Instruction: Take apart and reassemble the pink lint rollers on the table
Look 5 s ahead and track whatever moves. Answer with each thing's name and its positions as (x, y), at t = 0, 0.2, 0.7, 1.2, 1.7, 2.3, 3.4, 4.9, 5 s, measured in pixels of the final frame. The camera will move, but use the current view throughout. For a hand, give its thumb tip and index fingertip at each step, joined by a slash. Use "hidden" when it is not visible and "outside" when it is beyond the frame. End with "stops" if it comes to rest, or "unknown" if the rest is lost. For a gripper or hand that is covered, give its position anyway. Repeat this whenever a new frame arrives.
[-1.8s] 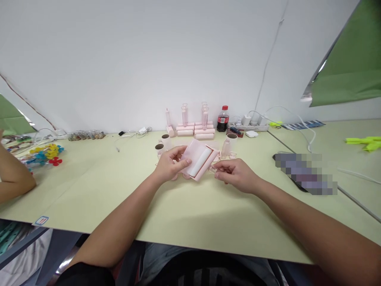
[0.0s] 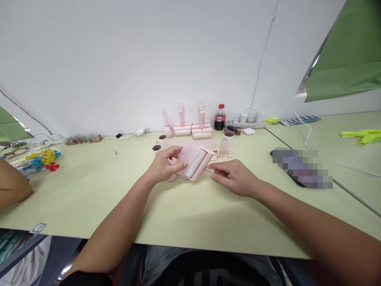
pink lint roller with handle and cover: (199, 163) (197, 166) (192, 175) (195, 173) (195, 173) (201, 157) (157, 124) stops
left hand: (186, 163)/(187, 151) (186, 164)/(186, 158) (186, 173)/(192, 149) (187, 168)/(191, 150) (194, 171)/(199, 155) (193, 163)/(196, 154) (157, 114)/(152, 111) (184, 129)/(185, 129) (190, 136)/(193, 137)
right hand: (212, 176)/(210, 178) (211, 178)/(211, 183) (210, 186)/(208, 188) (211, 183)/(206, 182) (210, 183)/(204, 184) (210, 168)/(211, 172) (205, 173)/(202, 178) (211, 169)/(210, 171) (225, 153)/(222, 153)

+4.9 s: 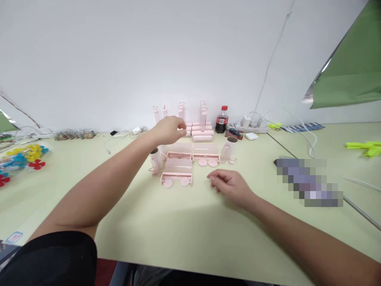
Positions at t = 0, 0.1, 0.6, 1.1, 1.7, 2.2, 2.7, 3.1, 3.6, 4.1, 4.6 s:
white adhesive paper roll: (157, 156) (156, 155) (152, 149) (148, 143) (223, 169) (215, 174) (212, 177) (212, 178) (212, 178) (209, 183) (207, 185)
pink round end cap: (185, 181) (185, 181) (185, 181) (185, 181) (185, 181) (185, 181) (185, 181) (185, 183) (189, 177) (193, 169) (195, 172)
left hand: (185, 131)/(185, 132) (191, 140)/(193, 141) (162, 147)/(160, 146) (149, 139)/(143, 139) (196, 167)/(194, 175) (185, 169)/(188, 159) (184, 169)/(189, 161) (183, 175)/(183, 180) (185, 191)/(183, 195) (196, 172)/(198, 158) (198, 178)/(189, 176)
right hand: (212, 177)/(210, 179) (228, 160)/(225, 159) (231, 151)/(228, 142) (223, 166)/(219, 163) (215, 172)/(213, 165) (207, 179)/(206, 173) (205, 181)/(207, 175) (204, 182)/(207, 177) (204, 183)/(208, 178) (204, 189)/(201, 179) (202, 194)/(200, 185)

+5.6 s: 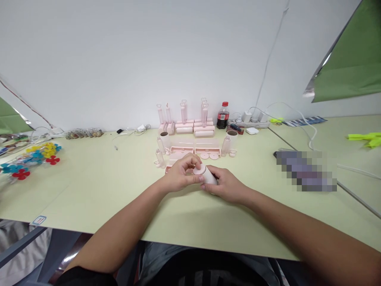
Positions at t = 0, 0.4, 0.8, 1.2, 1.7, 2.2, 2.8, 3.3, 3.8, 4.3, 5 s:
white adhesive paper roll: (208, 176) (208, 176) (211, 174) (214, 170) (213, 173) (217, 171) (211, 162) (211, 162) (211, 162) (212, 161) (216, 158)
pink round end cap: (199, 169) (200, 168) (204, 160) (207, 159) (211, 157) (215, 155) hidden hidden hidden hidden hidden
pink round end cap: hidden hidden hidden hidden hidden hidden (191, 159) (195, 159) (196, 159) (197, 158) (201, 153)
pink roller holder frame: (169, 168) (169, 168) (169, 168) (169, 168) (169, 168) hidden hidden hidden hidden hidden (187, 167)
left hand: (206, 179)/(198, 171) (206, 179)/(200, 168) (201, 169)/(186, 145) (190, 165)/(193, 158) (175, 182)/(172, 182) (198, 174)/(193, 177) (194, 157)/(184, 160) (200, 163)/(191, 156) (201, 167)/(193, 159) (201, 168)/(195, 159) (190, 168)/(199, 152)
right hand: (202, 186)/(197, 175) (202, 184)/(199, 177) (202, 177)/(204, 175) (205, 173)/(206, 169) (207, 170)/(209, 154) (211, 160)/(212, 157) (220, 157)/(217, 156) (220, 159)/(216, 156) (219, 159)/(216, 156) (220, 158)/(215, 155) (224, 155)/(217, 151)

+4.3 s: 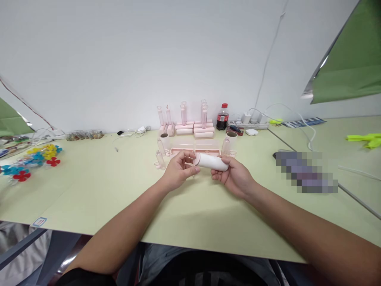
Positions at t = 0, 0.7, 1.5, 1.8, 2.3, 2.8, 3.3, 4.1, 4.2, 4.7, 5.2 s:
white adhesive paper roll: (212, 162) (216, 159) (213, 162) (210, 167) (203, 181) (204, 178) (203, 180) (198, 176) (196, 174) stops
pink round end cap: (197, 159) (201, 154) (199, 161) (197, 171) (198, 194) hidden hidden hidden (191, 191) stops
pink roller holder frame: hidden (187, 168) (190, 175) (182, 174) (192, 181) (194, 180) (194, 178) (190, 175) stops
left hand: (201, 169)/(195, 160) (190, 170)/(199, 154) (191, 180)/(188, 178) (193, 168)/(189, 165) (202, 163)/(198, 165) (199, 160)/(196, 160) (199, 159)/(195, 157) (204, 164)/(194, 155) (202, 161)/(192, 154) (201, 160)/(191, 155) (199, 158)/(189, 154)
right hand: (220, 159)/(215, 156) (223, 156)/(217, 153) (221, 157)/(219, 156) (217, 158)/(217, 160) (207, 165)/(208, 167) (205, 168)/(207, 164) (206, 173)/(207, 164) (223, 152)/(229, 141) (235, 143)/(244, 136) (245, 142)/(257, 137) (199, 195)/(199, 154)

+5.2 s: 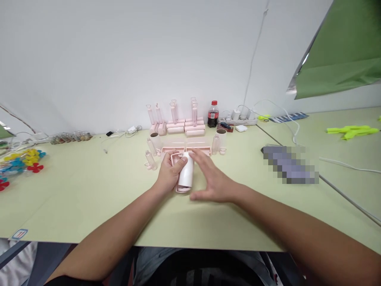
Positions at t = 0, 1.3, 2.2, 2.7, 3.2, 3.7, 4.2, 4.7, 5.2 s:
white adhesive paper roll: (186, 171) (193, 177) (193, 193) (190, 190) (187, 190) (190, 189) (193, 182) (191, 184) (194, 192)
pink round end cap: (183, 188) (195, 196) (195, 215) hidden hidden hidden hidden hidden hidden
pink roller holder frame: (177, 173) (183, 178) (182, 191) (180, 190) (177, 191) (178, 187) (185, 184) (182, 188) (187, 198)
left hand: (188, 156)/(179, 153) (191, 161)/(191, 159) (189, 167)/(185, 178) (188, 173)/(189, 189) (187, 172)/(197, 181) (181, 168)/(189, 179) (183, 169)/(188, 170) (184, 167)/(180, 180) (192, 182)/(183, 180)
right hand: (190, 194)/(189, 153) (192, 200)/(183, 166) (195, 232)/(188, 178) (189, 209)/(185, 192) (186, 214)/(181, 198) (192, 224)/(184, 178) (186, 200)/(187, 167) (189, 202)/(181, 171) (196, 214)/(181, 179)

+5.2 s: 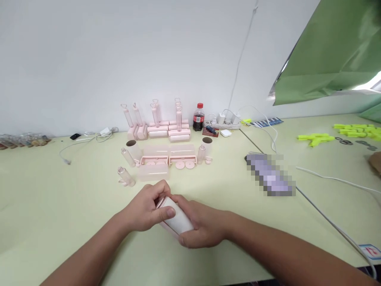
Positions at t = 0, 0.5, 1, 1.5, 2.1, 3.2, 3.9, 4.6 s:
white adhesive paper roll: (178, 218) (183, 206) (185, 205) (185, 207) stops
pink roller holder frame: (169, 226) (179, 217) (181, 216) (182, 218) stops
left hand: (175, 209)/(165, 202) (176, 188)/(169, 191) (178, 187)/(170, 191) (179, 189)/(172, 192) stops
right hand: (180, 246)/(163, 200) (275, 193)/(267, 184) (284, 196)/(287, 184) (281, 199)/(283, 186) (279, 192)/(285, 180) (270, 182)/(276, 170) (278, 178)/(286, 160) (270, 175)/(268, 164)

